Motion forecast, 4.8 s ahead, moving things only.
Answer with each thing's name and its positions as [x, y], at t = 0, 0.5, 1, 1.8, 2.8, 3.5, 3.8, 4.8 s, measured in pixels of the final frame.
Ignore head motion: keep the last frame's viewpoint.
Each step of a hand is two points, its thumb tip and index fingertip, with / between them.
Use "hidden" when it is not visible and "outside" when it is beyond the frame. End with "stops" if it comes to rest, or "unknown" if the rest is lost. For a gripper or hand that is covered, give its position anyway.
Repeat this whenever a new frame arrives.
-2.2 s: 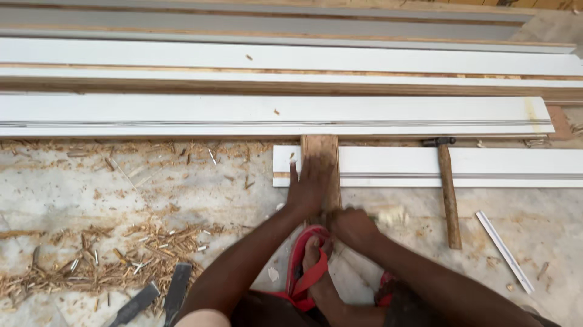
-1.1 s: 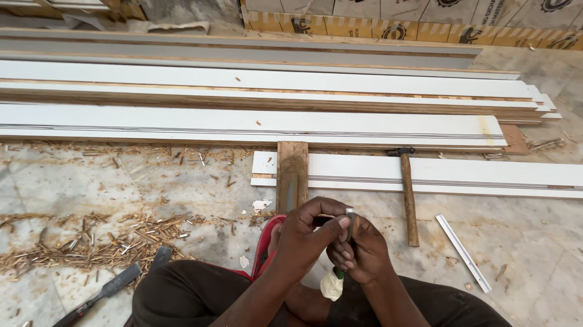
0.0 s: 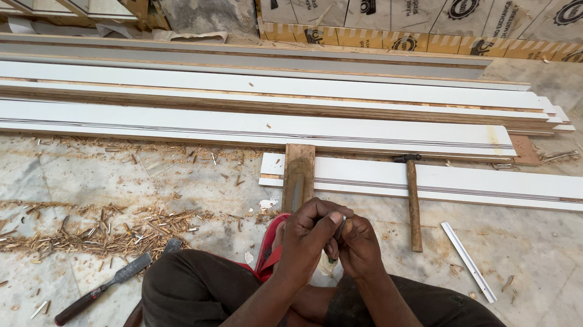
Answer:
green-handled chisel with white end: [334, 247] [332, 243] [331, 240] [370, 238] [335, 251] [329, 206] stops
left hand: [333, 215]/[339, 218] [334, 209]/[334, 217] [324, 205]/[333, 217] [322, 214]/[335, 201] [314, 213]/[320, 206] [295, 191]/[291, 185] [334, 189]/[333, 202] [331, 192]/[334, 200]
right hand: [352, 223]/[336, 237] [347, 223]/[327, 232] [345, 222]/[326, 229] [337, 223]/[338, 208] [322, 233]/[318, 219] [341, 226]/[340, 209] [334, 216]/[335, 210] [333, 211]/[340, 206]

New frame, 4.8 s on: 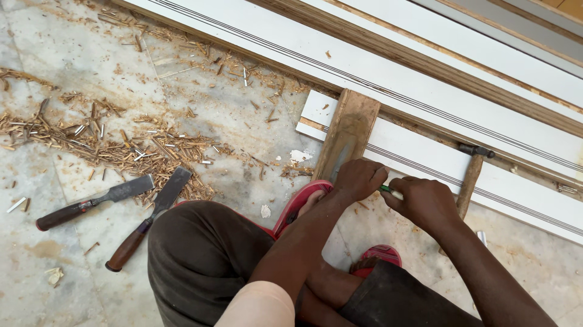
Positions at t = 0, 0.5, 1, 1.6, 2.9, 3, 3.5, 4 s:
green-handled chisel with white end: [379, 187] [382, 181] [375, 193] [373, 204] [379, 211] [386, 194] [386, 199] [382, 186]
left hand: [385, 169]/[382, 175] [383, 165]/[379, 171] [378, 176]/[374, 182] [379, 183]/[374, 189] [385, 196]/[380, 200] [391, 172]/[384, 177] [393, 184]/[386, 191] [386, 185]/[377, 191]
right hand: [383, 197]/[392, 189] [389, 193]/[394, 188] [384, 201]/[385, 193] [380, 215]/[388, 210] [388, 224]/[395, 220] [396, 204]/[399, 203] [396, 210]/[402, 209] [399, 196]/[402, 200]

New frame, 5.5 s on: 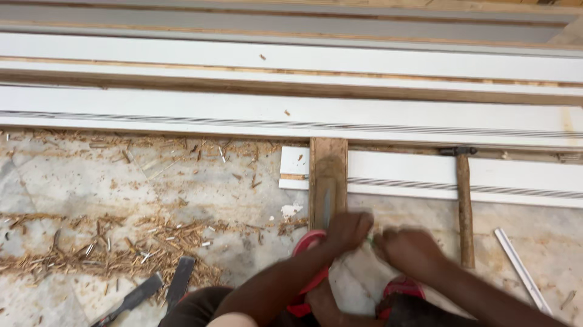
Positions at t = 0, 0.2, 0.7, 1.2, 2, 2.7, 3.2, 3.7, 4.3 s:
green-handled chisel with white end: [369, 237] [366, 228] [365, 239] [366, 220] [398, 232] [372, 295] [366, 296] [365, 241] [375, 208]
left hand: [371, 214]/[367, 222] [367, 209]/[363, 218] [368, 218]/[369, 224] [369, 196]/[365, 206] [362, 241]/[367, 217] [389, 307]/[384, 290] [370, 287]/[371, 279] [342, 239]/[338, 231] [344, 262]/[348, 257]
right hand: [377, 249]/[383, 242] [375, 236]/[383, 234] [375, 248]/[385, 244] [376, 232]/[384, 229] [419, 245]/[400, 257] [379, 285]/[342, 291] [383, 288]/[344, 318] [360, 263]/[355, 263] [370, 221]/[380, 219]

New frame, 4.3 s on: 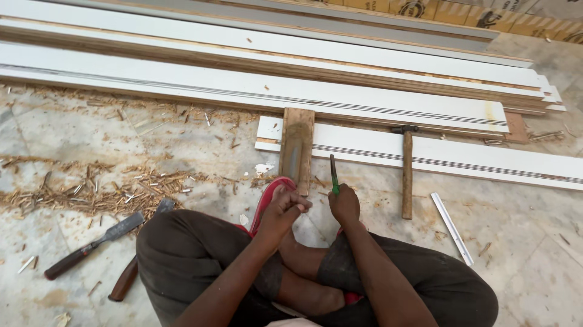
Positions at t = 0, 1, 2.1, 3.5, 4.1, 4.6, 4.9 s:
left hand: [301, 206]/[305, 203] [317, 184]/[321, 109] [220, 254]/[215, 238] [433, 173]/[432, 164] [462, 170]/[457, 161] [427, 168]/[424, 161] [362, 174]/[375, 172]
right hand: [330, 193]/[339, 192] [366, 197]/[384, 152] [393, 281]/[401, 270] [460, 255]/[444, 243] [364, 173]/[357, 172] [355, 164]/[349, 166] [340, 171]/[340, 174]

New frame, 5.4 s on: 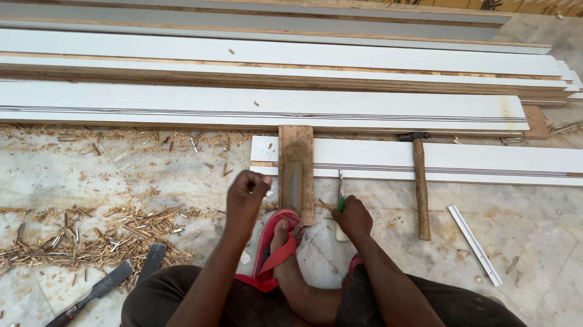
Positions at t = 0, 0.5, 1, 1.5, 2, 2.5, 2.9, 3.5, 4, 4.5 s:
green-handled chisel with white end: [342, 203] [309, 194] [284, 214] [285, 212] [327, 200] [323, 201] [322, 201] [320, 192] [323, 205] [324, 204]
left hand: [269, 181]/[263, 186] [284, 187]/[285, 165] [264, 189]/[260, 174] [259, 183]/[251, 175] [325, 209]/[323, 198] [325, 210]/[316, 192] [331, 226]/[313, 194] [326, 229]/[311, 191] [324, 232]/[310, 192] [332, 249]/[314, 201]
right hand: [334, 212]/[346, 209] [311, 204]/[309, 192] [289, 224]/[285, 203] [289, 221]/[288, 198] [332, 205]/[337, 202] [332, 207]/[326, 199] [328, 210]/[323, 199] [328, 200]/[321, 193] [336, 215]/[329, 207] [334, 211]/[329, 205]

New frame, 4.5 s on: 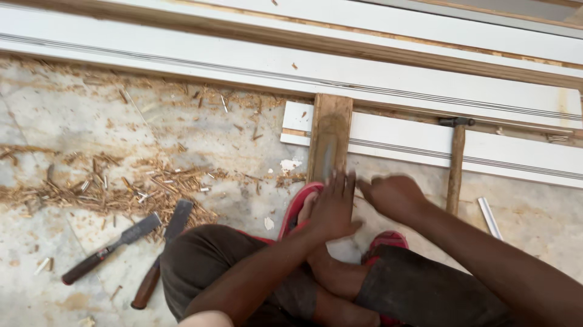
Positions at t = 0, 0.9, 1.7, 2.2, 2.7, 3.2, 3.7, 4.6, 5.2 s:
green-handled chisel with white end: [360, 183] [376, 187] [356, 178] [357, 198] [356, 186] [356, 189] [358, 181] [356, 175] [358, 188]
left hand: [361, 229]/[349, 178] [381, 223]/[365, 176] [357, 212]/[343, 166] [357, 233]/[344, 183] [358, 224]/[343, 176] [362, 227]/[344, 177] [363, 222]/[348, 173] [364, 220]/[344, 172] [366, 226]/[347, 177]
right hand: [371, 192]/[366, 184] [386, 194]/[379, 185] [365, 189]/[364, 184] [367, 208]/[361, 197] [364, 199]/[358, 185] [367, 199]/[365, 193] [371, 193]/[367, 187] [370, 188]/[363, 179] [375, 197]/[360, 186]

